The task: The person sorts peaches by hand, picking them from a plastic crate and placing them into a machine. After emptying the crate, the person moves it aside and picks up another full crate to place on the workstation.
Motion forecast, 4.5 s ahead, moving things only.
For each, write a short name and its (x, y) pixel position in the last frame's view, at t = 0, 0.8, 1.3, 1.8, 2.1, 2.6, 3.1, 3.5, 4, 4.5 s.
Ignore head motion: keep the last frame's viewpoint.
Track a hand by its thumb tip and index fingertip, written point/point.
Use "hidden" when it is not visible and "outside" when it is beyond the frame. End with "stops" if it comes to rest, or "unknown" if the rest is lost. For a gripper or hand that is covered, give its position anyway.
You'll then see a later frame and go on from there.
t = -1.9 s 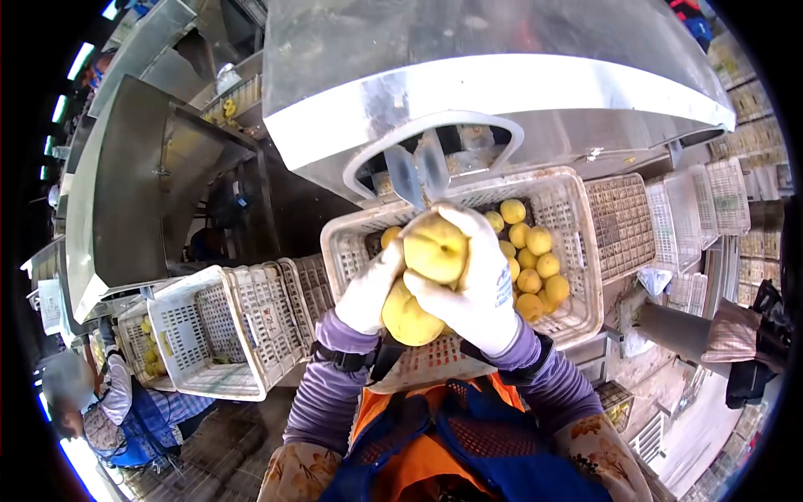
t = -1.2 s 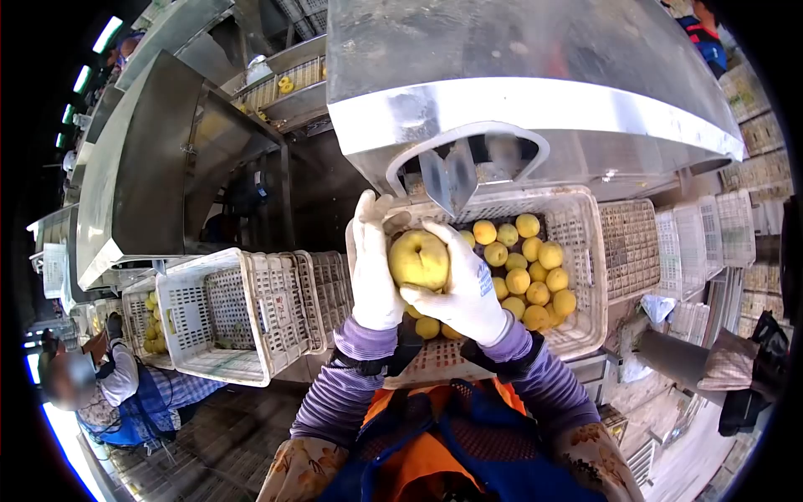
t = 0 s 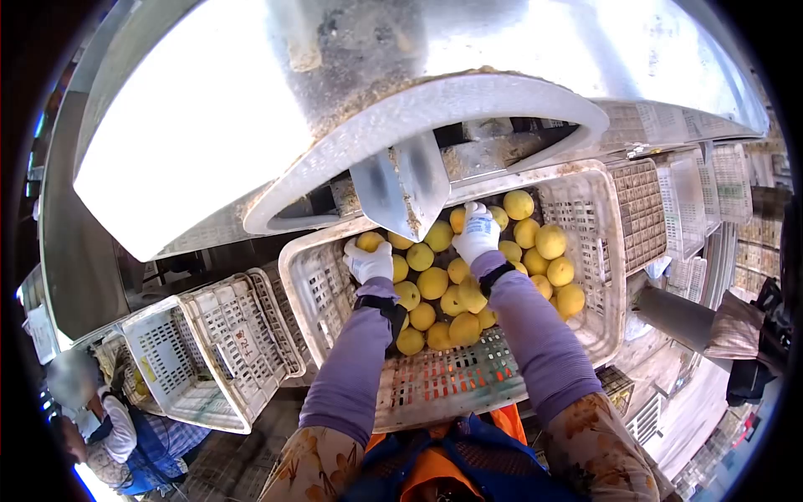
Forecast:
yellow peach: (459, 220) (401, 200) hidden hidden hidden hidden hidden hidden hidden hidden
yellow peach: (369, 242) (322, 321) (335, 334) (381, 147) hidden hidden hidden hidden hidden hidden
yellow peach: hidden hidden hidden hidden hidden (445, 255) (441, 370) (416, 236) hidden hidden
yellow peach: (400, 237) (400, 237) (400, 237) (400, 237) (399, 238) (400, 252) (351, 333) (323, 329) (314, 331) (413, 270)
yellow peach: (395, 267) (395, 267) (395, 267) (395, 267) (404, 276) (418, 290) (387, 411) (356, 403) (320, 405) (353, 396)
left hand: (385, 243)/(357, 237) (267, 317)/(332, 278) (283, 346)/(305, 274) (341, 273)/(343, 258) (410, 247)/(379, 231) (398, 248)/(386, 241) (344, 373)/(327, 292) (325, 368)/(301, 292) (324, 376)/(290, 285) (285, 333)/(330, 282)
right hand: (454, 238)/(469, 205) (368, 214)/(441, 150) (351, 344)/(446, 216) (350, 166)/(426, 92) (444, 250)/(458, 234) (434, 275)/(462, 226) (404, 392)/(490, 320) (386, 265)/(449, 180) (351, 246)/(443, 125) (382, 297)/(433, 216)

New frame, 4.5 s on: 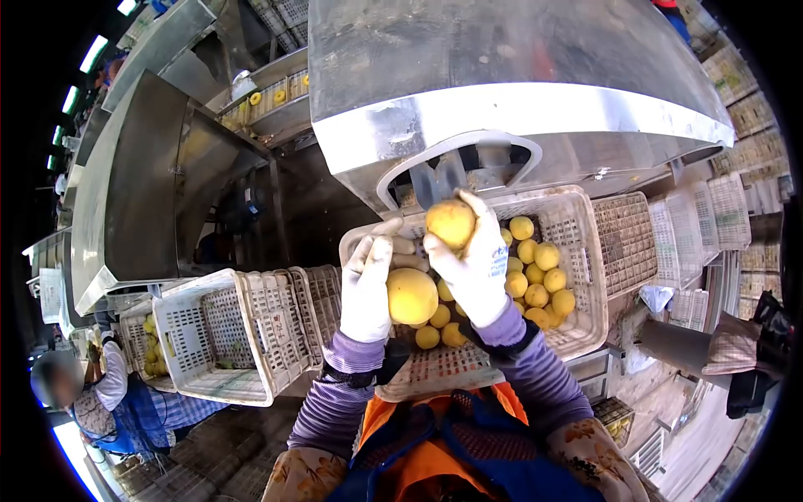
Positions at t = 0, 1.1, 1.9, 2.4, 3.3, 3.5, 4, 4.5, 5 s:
yellow peach: hidden (456, 254) (476, 242) (437, 164) hidden hidden hidden hidden hidden
yellow peach: hidden (428, 292) (424, 266) (402, 249) hidden hidden hidden hidden hidden
yellow peach: hidden hidden hidden hidden (474, 275) (474, 275) (441, 194) hidden hidden
yellow peach: hidden (445, 279) (445, 279) (445, 279) (454, 284) (444, 274) (395, 254) (420, 255) (441, 158)
left hand: (382, 240)/(402, 228) (427, 283)/(410, 265) (433, 291)/(410, 241) (413, 276)/(390, 226) (459, 290)/(448, 269) (446, 266)/(439, 258) (384, 260)/(384, 226) (388, 273)/(403, 220) (418, 257)/(404, 242)
right hand: (432, 237)/(462, 192) (464, 245)/(476, 230) (453, 258)/(486, 211) (414, 176)/(459, 141) (472, 304)/(489, 279) (465, 291)/(486, 253) (422, 203)/(458, 167) (415, 290)/(465, 211) (420, 177)/(464, 138)

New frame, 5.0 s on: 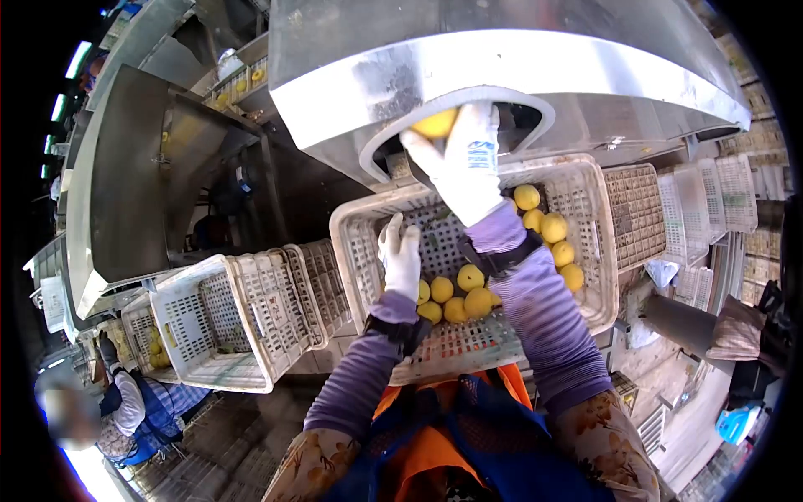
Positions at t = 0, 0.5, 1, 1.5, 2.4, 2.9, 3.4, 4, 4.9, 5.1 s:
yellow peach: hidden hidden (452, 259) (433, 170) hidden hidden hidden hidden hidden hidden
yellow peach: hidden hidden (417, 255) (384, 226) hidden hidden hidden hidden hidden hidden
yellow peach: hidden (491, 235) (491, 235) (491, 235) (491, 235) (479, 233) (464, 216) hidden hidden hidden
yellow peach: hidden hidden hidden hidden hidden (430, 268) (423, 268) (398, 225) (433, 226) (443, 201)
left hand: (415, 232)/(400, 216) (417, 262)/(402, 246) (392, 244)/(419, 234) (366, 228)/(373, 197) (430, 234)/(393, 210) (428, 247)/(433, 248) (417, 230)/(426, 204) (362, 209)/(393, 200) (383, 211)/(426, 193) (389, 201)/(409, 172)
right hand: (412, 144)/(462, 100) (473, 256)/(473, 241) (453, 278)/(458, 237) (419, 186)/(449, 135) (480, 198)/(493, 179) (475, 244)/(487, 221) (433, 230)/(484, 170) (400, 171)/(457, 106) (421, 262)/(444, 177) (414, 226)/(466, 155)

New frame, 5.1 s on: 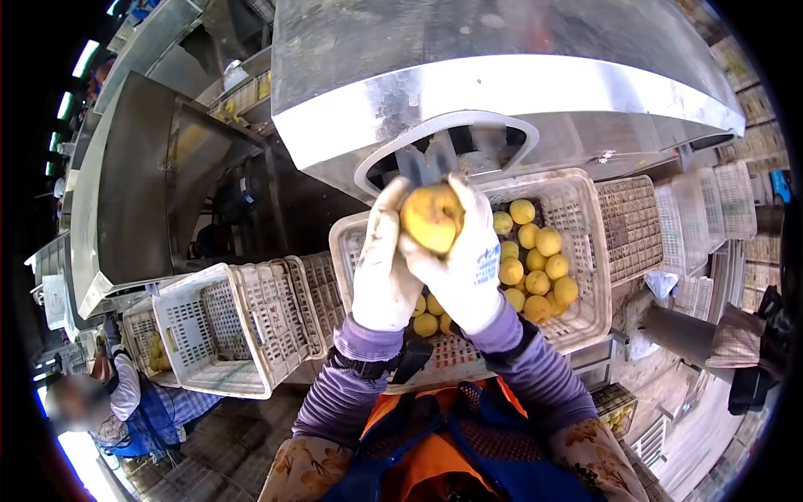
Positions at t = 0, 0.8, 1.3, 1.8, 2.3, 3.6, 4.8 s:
yellow peach: hidden (455, 286) (467, 272) (422, 159) hidden hidden hidden
yellow peach: hidden (435, 287) (418, 243) (382, 245) (431, 178) hidden hidden
yellow peach: hidden hidden hidden hidden hidden (483, 257) (425, 147)
yellow peach: hidden hidden hidden hidden hidden (465, 306) (394, 245)
yellow peach: hidden hidden hidden hidden hidden (447, 329) (373, 274)
left hand: (381, 217)/(401, 190) (441, 294)/(429, 277) (376, 238)/(434, 223) (342, 234)/(397, 238) (368, 232)/(395, 221) (469, 317)/(459, 293) (392, 268)/(362, 225)
right hand: (405, 241)/(453, 175) (459, 301)/(459, 275) (443, 307)/(489, 225) (399, 168)/(445, 129) (403, 195)/(448, 145) (476, 276)/(488, 237) (398, 167)/(431, 121)

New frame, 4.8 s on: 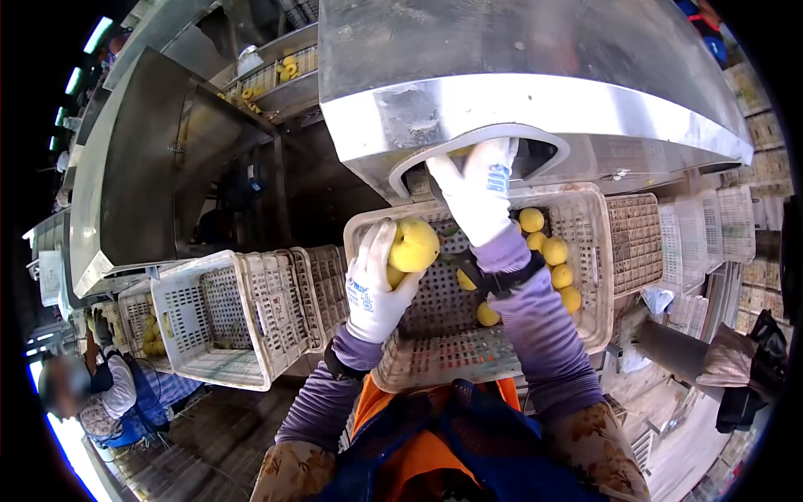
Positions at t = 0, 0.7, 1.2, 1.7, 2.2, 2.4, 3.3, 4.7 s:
yellow peach: (413, 245) (470, 148) (458, 176) (451, 172) (455, 199) (453, 202) (463, 147) hidden
yellow peach: (395, 272) (430, 258) (444, 250) (478, 225) (425, 245) (421, 262) (412, 254) hidden
yellow peach: hidden hidden hidden hidden (518, 243) (518, 243) hidden (512, 224)
left hand: (413, 268)/(390, 223) (403, 235)/(426, 224) (412, 219)/(432, 211) (409, 198)/(434, 204) (404, 229)/(422, 214) (399, 228)/(425, 220) (377, 243)/(401, 227) (466, 258)/(458, 251)
right hand: (430, 168)/(468, 127) (448, 218)/(508, 152) (429, 275)/(462, 215) (471, 242)/(475, 198) (446, 221)/(470, 171) (440, 223)/(463, 177) (426, 174)/(470, 125) (500, 242)/(509, 219)

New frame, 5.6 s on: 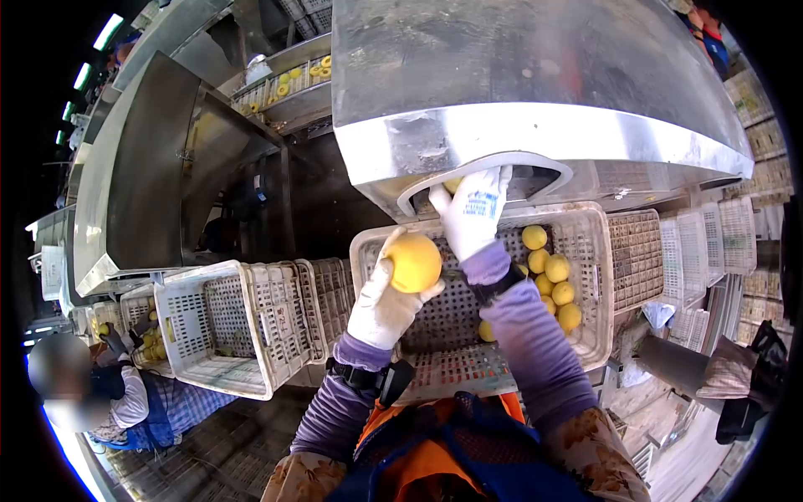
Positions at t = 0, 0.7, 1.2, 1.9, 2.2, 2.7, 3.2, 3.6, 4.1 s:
yellow peach: (412, 262) (469, 246) hidden hidden hidden hidden hidden hidden hidden
yellow peach: hidden hidden hidden (515, 253) (514, 287) (461, 204) hidden hidden hidden
yellow peach: hidden hidden hidden hidden (474, 278) (414, 276) (433, 274) (457, 282) (457, 181)
yellow peach: hidden hidden hidden hidden (476, 326) (412, 330) (433, 337) (435, 349) (418, 312)
left hand: (385, 265)/(407, 231) (433, 237)/(448, 215) (482, 297)/(467, 269) (499, 301)/(498, 289) (474, 284)/(474, 259) (406, 287)/(414, 253) (445, 297)/(406, 238) (427, 307)/(439, 230) (392, 254)/(418, 244)
right hand: (436, 188)/(470, 155) (446, 263)/(492, 201) (514, 221)/(535, 206) (507, 267)/(526, 230) (494, 302)/(533, 261) (440, 210)/(485, 178) (419, 306)/(457, 225) (448, 316)/(465, 230) (443, 193)/(476, 151)

